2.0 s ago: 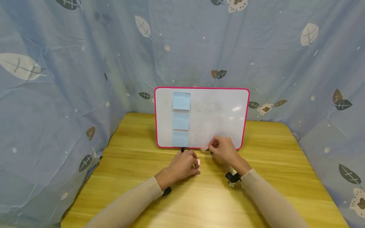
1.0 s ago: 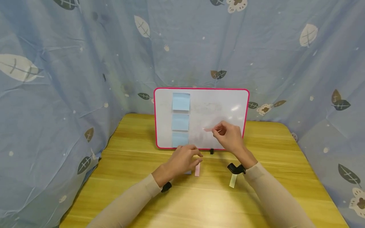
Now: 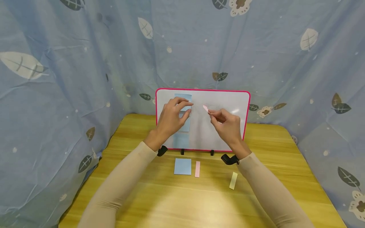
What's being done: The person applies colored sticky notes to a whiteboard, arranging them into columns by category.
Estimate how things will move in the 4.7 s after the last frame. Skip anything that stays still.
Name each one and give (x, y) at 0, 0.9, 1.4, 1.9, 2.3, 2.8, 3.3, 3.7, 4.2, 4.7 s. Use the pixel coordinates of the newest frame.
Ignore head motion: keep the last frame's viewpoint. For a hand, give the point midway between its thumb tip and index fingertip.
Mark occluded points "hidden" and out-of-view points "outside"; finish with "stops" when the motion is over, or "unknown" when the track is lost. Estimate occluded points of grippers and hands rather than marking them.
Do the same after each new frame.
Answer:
pink sticky note strip: (206, 109) (204, 101) stops
left hand: (190, 108) (198, 93) (200, 92) (200, 92) (201, 92) (201, 93) (199, 94) (195, 99) (192, 110) (192, 120)
right hand: (209, 116) (204, 107) (203, 108) (202, 109) (201, 109) (202, 110) (203, 110) (205, 112) (206, 117) (205, 124)

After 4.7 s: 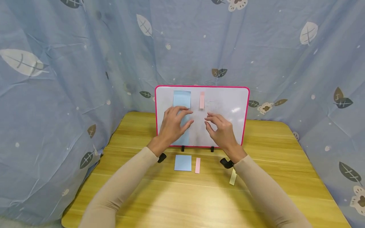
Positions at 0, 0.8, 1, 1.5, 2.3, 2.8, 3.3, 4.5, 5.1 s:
left hand: (191, 117) (194, 133) (194, 138) (195, 153) (194, 165) (194, 166) stops
right hand: (204, 121) (203, 134) (202, 137) (202, 145) (200, 158) (198, 165) (196, 169) (196, 171) (197, 167)

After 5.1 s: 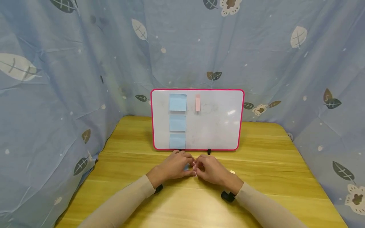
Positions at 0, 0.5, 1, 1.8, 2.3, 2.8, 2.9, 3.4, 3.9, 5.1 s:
pink sticky note strip: (195, 167) (195, 165) (196, 165) (196, 156) (197, 154) (199, 153) (200, 151) (203, 142) (202, 134) (200, 121)
left hand: (193, 171) (193, 172) (193, 172) (192, 166) (192, 168) (194, 171) (194, 171) (193, 171) (193, 171) (193, 138)
right hand: (194, 169) (195, 166) (195, 162) (196, 152) (197, 149) (200, 147) (201, 146) (204, 139) (205, 134) (200, 126)

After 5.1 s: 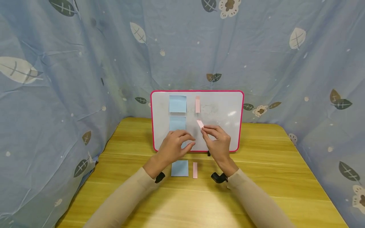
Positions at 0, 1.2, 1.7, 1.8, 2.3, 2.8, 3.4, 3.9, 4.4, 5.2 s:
left hand: (193, 142) (191, 106) (196, 106) (197, 106) (197, 104) (197, 104) (195, 109) (192, 112) (188, 119) (185, 141)
right hand: (200, 130) (196, 129) (195, 129) (195, 130) (194, 130) (194, 131) (193, 133) (194, 133) (193, 136) (192, 147)

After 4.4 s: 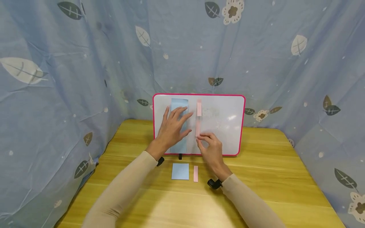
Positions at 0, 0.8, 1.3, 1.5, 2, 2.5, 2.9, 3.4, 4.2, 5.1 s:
left hand: (190, 121) (186, 143) (188, 158) (189, 164) (191, 172) (191, 174) (191, 174) (191, 174) (192, 175) (195, 175)
right hand: (195, 139) (193, 150) (195, 156) (194, 159) (195, 168) (195, 175) (193, 179) (193, 179) (195, 177) (196, 170)

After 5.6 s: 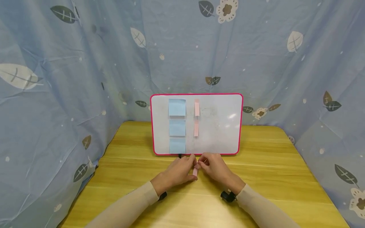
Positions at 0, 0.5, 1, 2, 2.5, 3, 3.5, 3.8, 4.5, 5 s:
pink sticky note strip: (197, 167) (197, 165) (198, 164) (200, 153) (200, 147) (198, 145) stops
left hand: (195, 172) (194, 177) (194, 178) (194, 179) (194, 179) (194, 177) (193, 167) (190, 158) (189, 147) (192, 137)
right hand: (197, 164) (196, 161) (196, 159) (200, 150) (200, 149) (198, 150) (195, 150) stops

